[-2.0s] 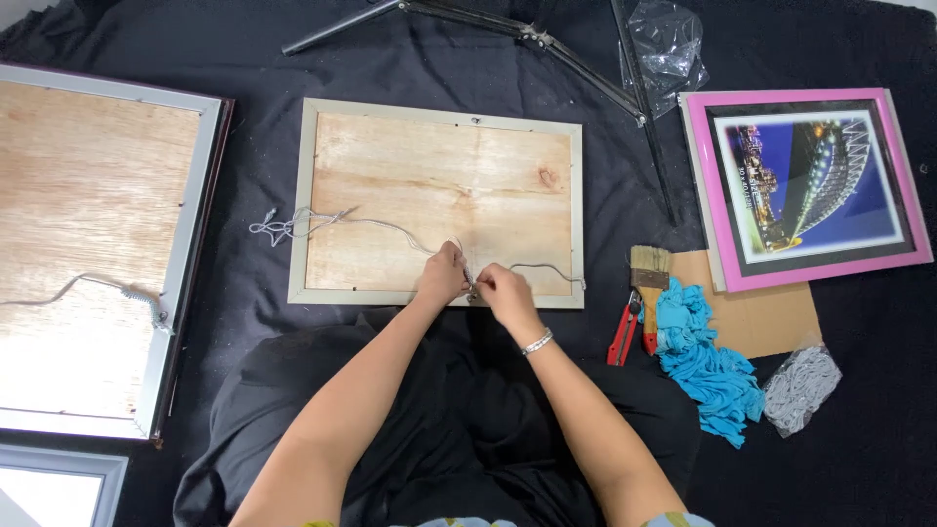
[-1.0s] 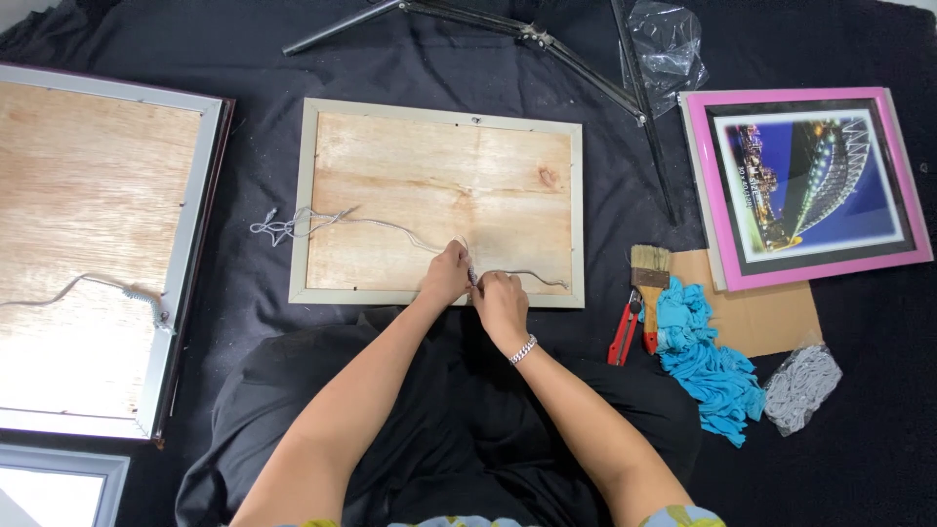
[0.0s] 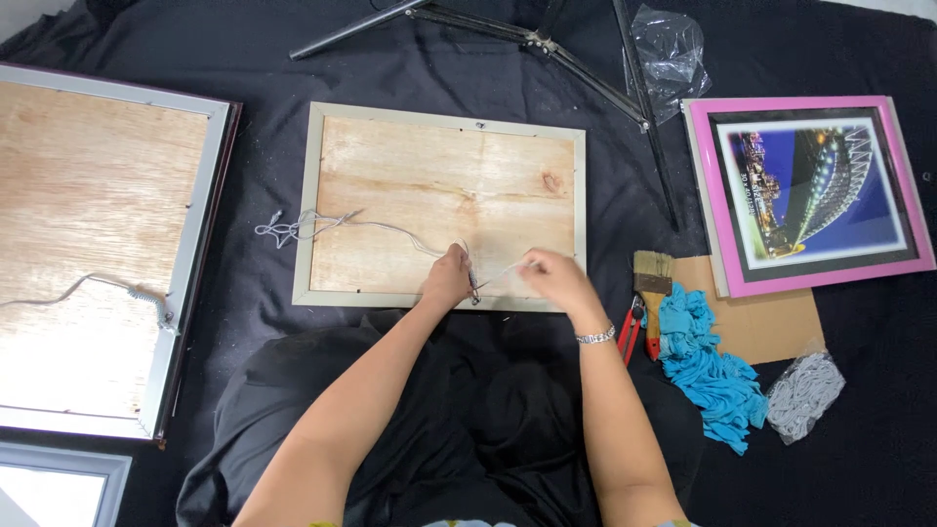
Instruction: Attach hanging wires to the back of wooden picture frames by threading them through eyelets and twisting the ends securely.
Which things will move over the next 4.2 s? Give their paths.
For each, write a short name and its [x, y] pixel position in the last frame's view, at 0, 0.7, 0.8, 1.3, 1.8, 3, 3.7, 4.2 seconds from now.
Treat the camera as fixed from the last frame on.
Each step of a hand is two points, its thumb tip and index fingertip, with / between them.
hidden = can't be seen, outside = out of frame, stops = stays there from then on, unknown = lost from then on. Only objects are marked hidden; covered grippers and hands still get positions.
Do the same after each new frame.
right hand: [521, 270]/[518, 269] [478, 289]/[481, 287] [478, 289]/[481, 286] [473, 277]/[477, 279] [474, 276]/[475, 276] [480, 287]/[485, 288] [528, 259]/[540, 240] [469, 278]/[474, 275]

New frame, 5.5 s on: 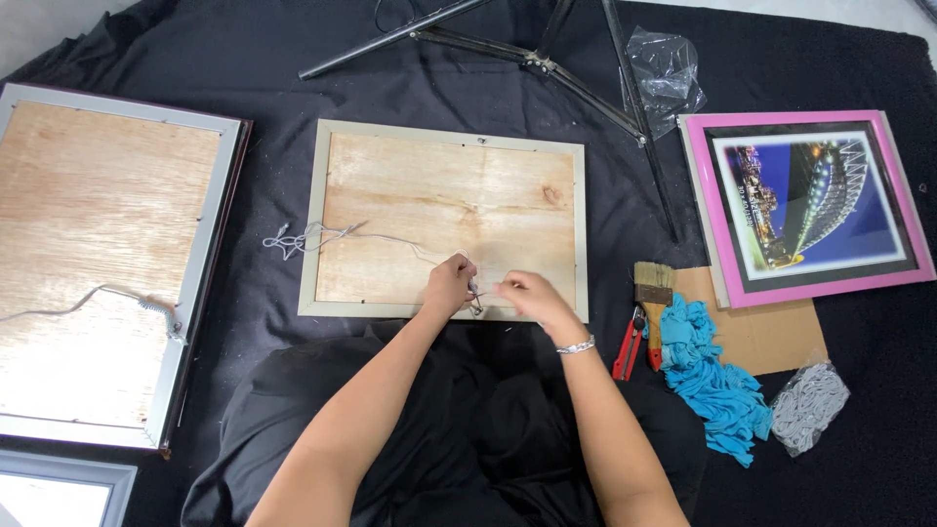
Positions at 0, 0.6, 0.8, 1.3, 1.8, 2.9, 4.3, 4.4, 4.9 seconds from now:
gray hanging wire: [422, 255] [419, 254] [420, 254] [420, 256] [420, 257] [419, 258] [417, 292] stops
left hand: [469, 270]/[474, 273] [468, 268]/[472, 271] [470, 269]/[474, 272] [476, 269]/[476, 273] [470, 269]/[475, 273] [474, 271]/[476, 274] [453, 346]/[458, 321] [455, 345]/[456, 321] [478, 310]/[470, 300]
right hand: [496, 287]/[504, 297] [480, 292]/[478, 288] [479, 291]/[478, 289] [471, 302]/[480, 297] [487, 293]/[485, 299] [472, 301]/[475, 304] [483, 316]/[481, 313] stops

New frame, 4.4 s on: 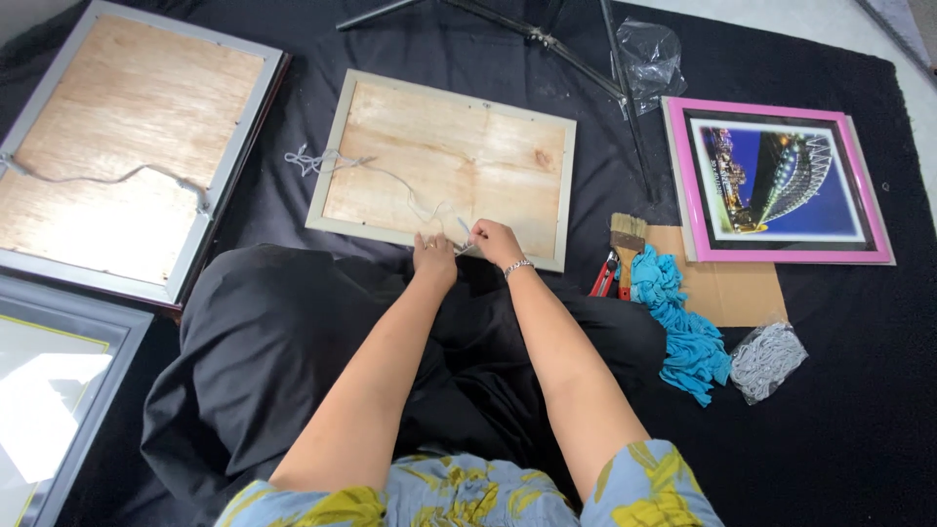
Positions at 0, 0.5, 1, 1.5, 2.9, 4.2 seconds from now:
left hand: [446, 256]/[449, 241] [469, 229]/[463, 225] [467, 231]/[466, 229] [468, 234]/[465, 230] [460, 227]/[456, 227] [470, 230]/[464, 228]
right hand: [471, 238]/[469, 236] [471, 238]/[469, 237] [470, 233]/[470, 233] [465, 236]/[465, 236] [496, 222]/[503, 209] [468, 242]/[475, 244]

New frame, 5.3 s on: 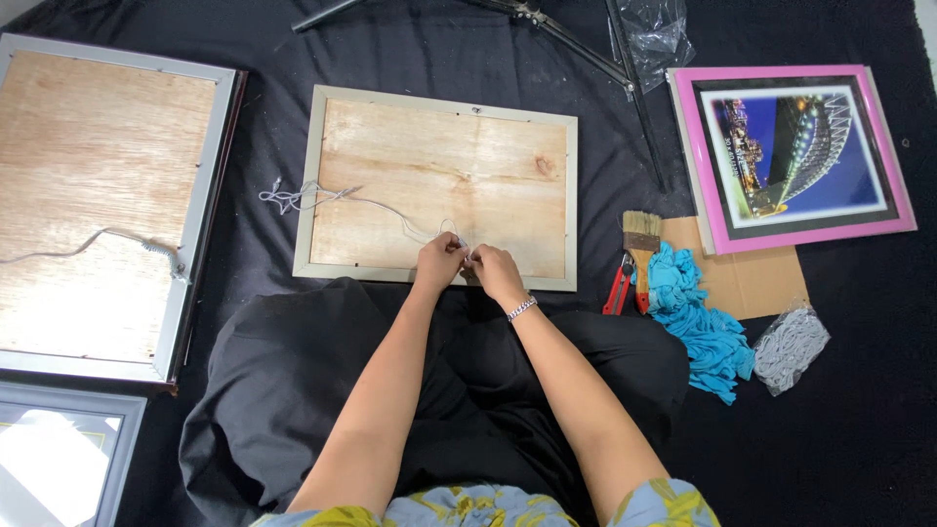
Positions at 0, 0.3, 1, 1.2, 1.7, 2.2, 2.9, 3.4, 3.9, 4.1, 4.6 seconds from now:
left hand: [469, 250]/[462, 246] [448, 233]/[459, 238] [455, 239]/[464, 244] [461, 249]/[464, 243] stops

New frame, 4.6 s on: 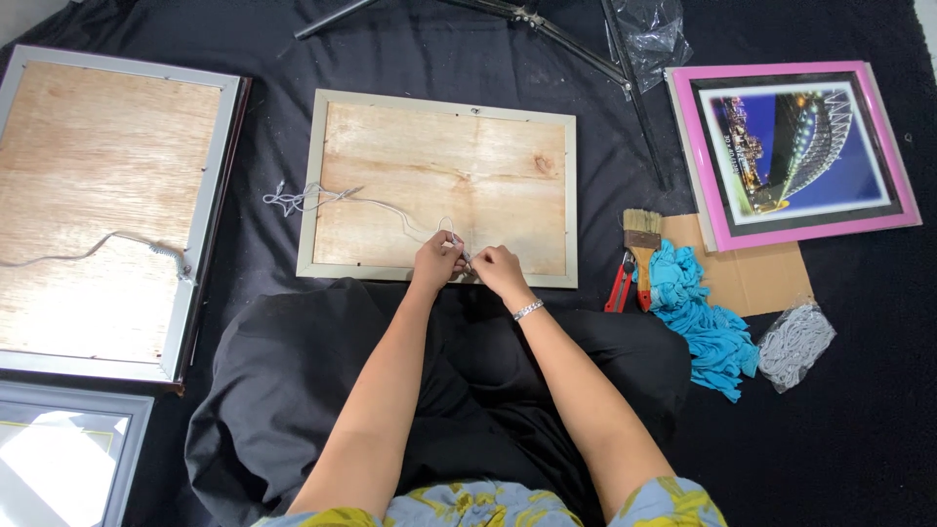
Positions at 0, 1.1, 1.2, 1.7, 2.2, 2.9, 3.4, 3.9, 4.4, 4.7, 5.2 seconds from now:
right hand: [471, 264]/[473, 267] [460, 273]/[468, 262] [462, 272]/[470, 262] [473, 261]/[477, 275] [472, 256]/[482, 249] [461, 270]/[471, 265] stops

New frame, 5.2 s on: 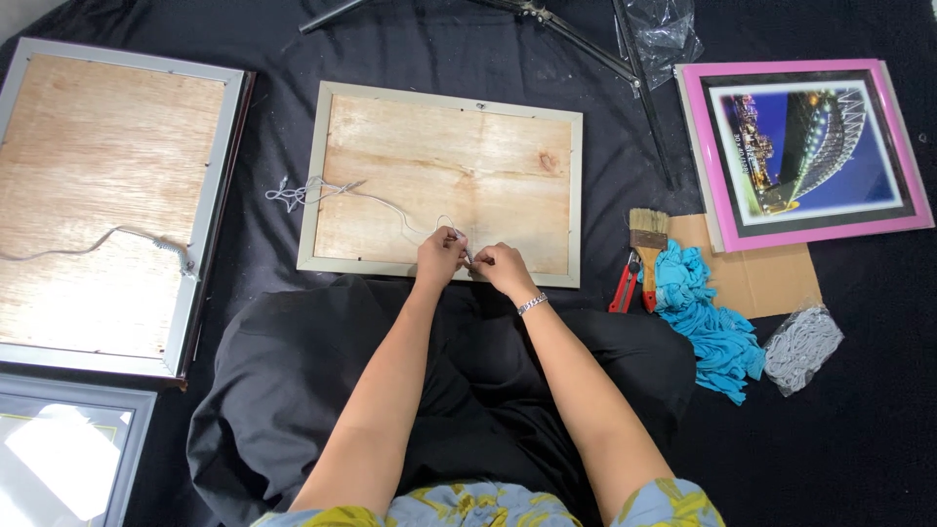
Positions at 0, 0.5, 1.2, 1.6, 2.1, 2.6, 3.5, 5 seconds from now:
gray hanging wire: [406, 227] [410, 227] [413, 223] [414, 223] [415, 222] [409, 228] [421, 214] [427, 212]
left hand: [464, 241]/[463, 241] [467, 266]/[472, 259] [476, 255]/[468, 249] [475, 255]/[466, 251] [475, 259]/[468, 250] [474, 265]/[466, 251] [466, 259]/[467, 254] [474, 261]/[466, 258]

